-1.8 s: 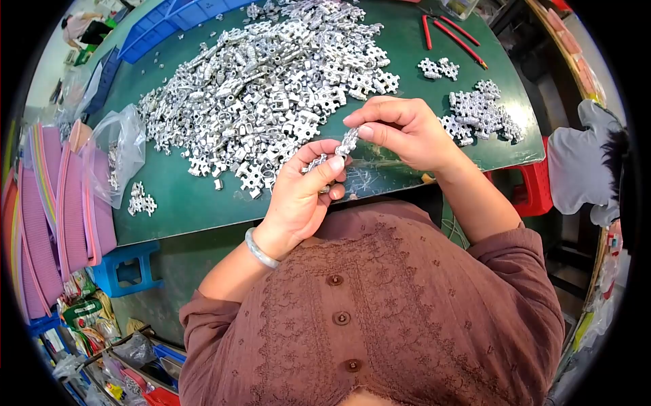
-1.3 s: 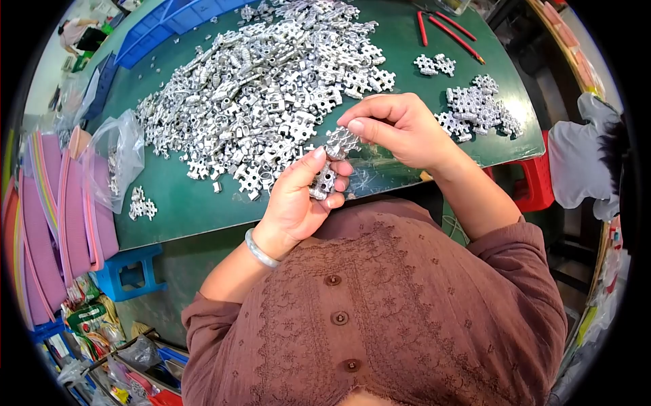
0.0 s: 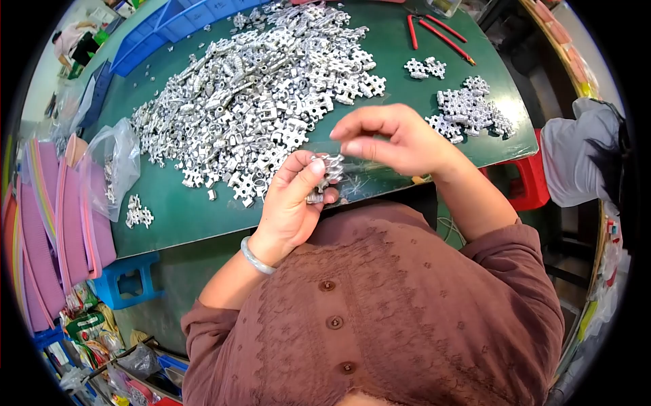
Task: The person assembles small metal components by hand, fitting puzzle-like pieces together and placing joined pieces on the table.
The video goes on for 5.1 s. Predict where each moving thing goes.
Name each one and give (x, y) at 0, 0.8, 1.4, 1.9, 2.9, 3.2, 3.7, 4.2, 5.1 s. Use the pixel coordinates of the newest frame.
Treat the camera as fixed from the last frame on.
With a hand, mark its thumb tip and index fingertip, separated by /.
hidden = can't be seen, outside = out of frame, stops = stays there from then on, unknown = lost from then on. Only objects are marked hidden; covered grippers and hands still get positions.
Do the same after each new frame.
bunch of silver puzzle-shaped metal pieces: (316, 193) (318, 195) (297, 180) (298, 182) (300, 187) (297, 184) (299, 185) (297, 183) (311, 199)
silver puzzle-shaped metal piece: (371, 86) (373, 92) (333, 151) (327, 154) (326, 158) (322, 153) (322, 157) stops
left hand: (317, 162)/(315, 162) (323, 167)/(327, 158) (329, 172)/(323, 163) (330, 174)/(319, 170) (334, 175)/(322, 177) (330, 177)/(322, 177) (330, 174)/(323, 173) (330, 174)/(321, 170) (311, 167)/(313, 163)
right hand: (353, 145)/(340, 137) (378, 100)/(375, 83) (349, 150)/(339, 136) (340, 139)/(335, 133) (332, 139)/(324, 136) (328, 136)/(320, 133) stops

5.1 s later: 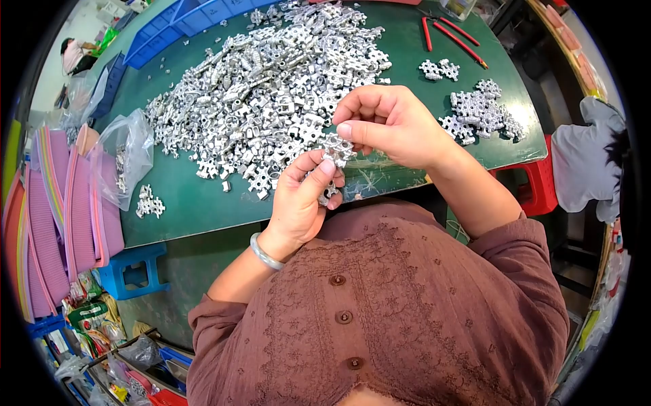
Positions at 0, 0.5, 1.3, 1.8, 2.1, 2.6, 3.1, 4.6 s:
bunch of silver puzzle-shaped metal pieces: (328, 192) (326, 193) (326, 189) (326, 189) (326, 189) (318, 168) (330, 194) hidden
silver puzzle-shaped metal piece: (338, 150) (338, 152) (334, 135) (333, 133) (333, 133) (326, 109) (385, 137) (386, 131)
left hand: (329, 161)/(330, 157) (326, 161)/(331, 154) (327, 158)/(328, 154) (328, 158)/(330, 149) (326, 155)/(333, 149) (314, 131)/(323, 129) (343, 161)/(352, 156) (105, 141)/(101, 139)
right hand: (345, 128)/(339, 128) (349, 132)/(340, 131) (354, 117)/(341, 117) (350, 117)/(336, 114) (352, 113)/(336, 114) (345, 96)/(331, 84) (393, 126)/(386, 122) (417, 114)/(403, 103)

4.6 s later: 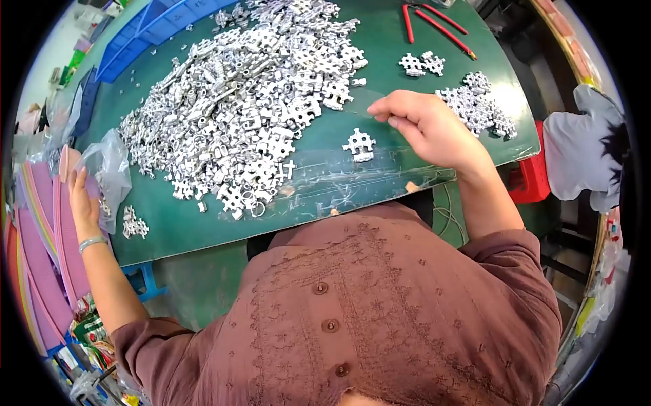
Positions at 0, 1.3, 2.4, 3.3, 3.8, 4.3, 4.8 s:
silver puzzle-shaped metal piece: (359, 144) (341, 150) (333, 153) (339, 158) (364, 154) (498, 94) hidden
left hand: (83, 169)/(80, 166) (342, 170)/(338, 159) (332, 177)/(315, 157) (336, 178)/(316, 150) (344, 180)/(332, 151) unknown
right hand: (394, 122)/(378, 111) (360, 154)/(345, 132) (352, 140)/(344, 136) (355, 144)/(344, 139) (378, 137)/(371, 132) (504, 87)/(501, 82) (408, 73)/(404, 57)

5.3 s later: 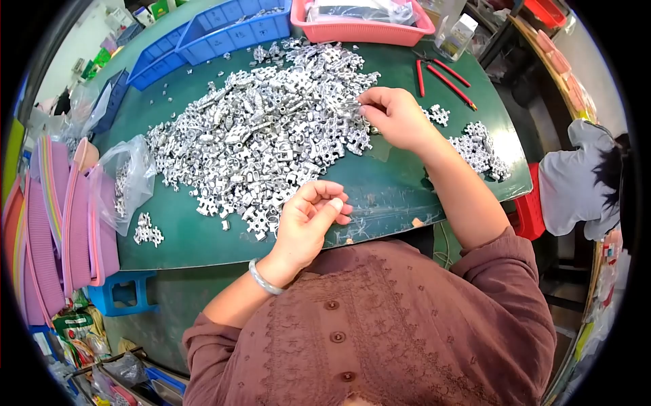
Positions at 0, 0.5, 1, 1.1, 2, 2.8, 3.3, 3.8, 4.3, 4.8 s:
silver puzzle-shaped metal piece: (355, 108) (317, 156) (316, 156) (319, 160) (322, 170) (324, 164) (324, 162) (326, 166) (326, 171) (311, 185)
left hand: (336, 201)/(341, 190) (317, 173)/(319, 166) (310, 174)/(317, 167) (306, 174)/(316, 171) (307, 177)/(321, 171) (311, 179)/(313, 164) (310, 180)/(315, 165) (320, 184)/(306, 160) (326, 190)/(318, 174) (319, 194)/(315, 172)
right hand: (363, 110)/(361, 105) (332, 149)/(321, 145) (337, 152)/(321, 141) (337, 155)/(319, 143) (341, 163)/(327, 151) (340, 154)/(331, 148) (340, 150)/(328, 143) (342, 155)/(327, 147) (341, 159)/(324, 147) (363, 130)/(357, 121)

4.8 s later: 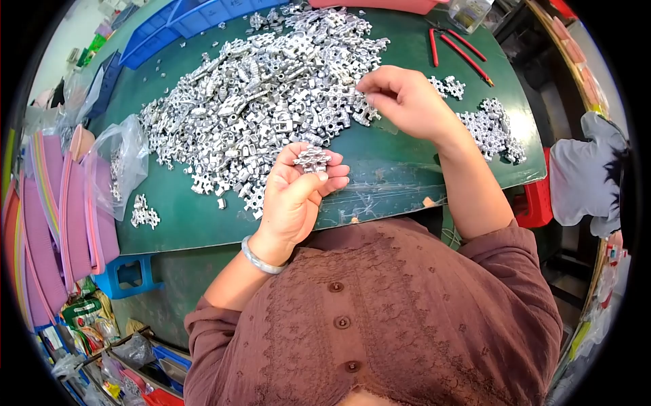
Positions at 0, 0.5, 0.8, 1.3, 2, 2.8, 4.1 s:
silver puzzle-shaped metal piece: (312, 159) (319, 182) (324, 192) (305, 172) (309, 177) hidden (329, 192)
silver puzzle-shaped metal piece: (365, 113) (364, 111) (364, 116) (341, 140) (341, 145) (343, 151) (349, 144)
left hand: (321, 170)/(317, 145) (305, 157)/(326, 159) (325, 162)/(337, 155) (336, 164)/(326, 142) (338, 167)/(330, 157) (333, 172)/(330, 160) (332, 158)/(341, 157)
right hand: (372, 99)/(364, 89) (377, 108)/(378, 95) (377, 111)/(375, 99) (362, 138)/(359, 130) (357, 138)/(346, 130) (359, 139)/(355, 132) (350, 123)/(344, 120)

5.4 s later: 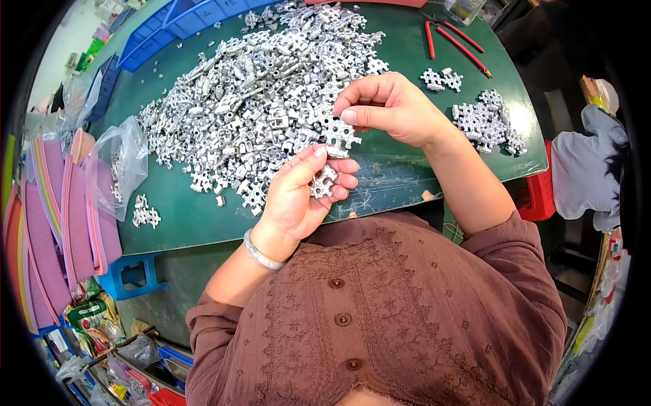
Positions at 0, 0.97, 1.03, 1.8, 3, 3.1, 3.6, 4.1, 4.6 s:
silver puzzle-shaped metal piece: (323, 182) (303, 166) (303, 166) (305, 171) hidden hidden hidden hidden hidden
silver puzzle-shaped metal piece: hidden hidden hidden hidden (340, 94) (340, 93) (309, 117) (312, 123) (329, 133)
left hand: (317, 150)/(332, 150) (338, 164)/(314, 137) (337, 164)/(313, 136) (339, 166)/(324, 155) (329, 165)/(333, 154) (327, 161)/(334, 149) (312, 135)/(315, 138) (308, 145)/(310, 143) (325, 157)/(322, 156)
right hand: (347, 115)/(338, 112) (350, 125)/(345, 120) (350, 125)/(345, 120) (351, 125)/(338, 112) (356, 97)/(356, 84) (353, 98)/(353, 86) (331, 121)/(331, 116) (339, 123)/(335, 123) (338, 109)/(325, 108)

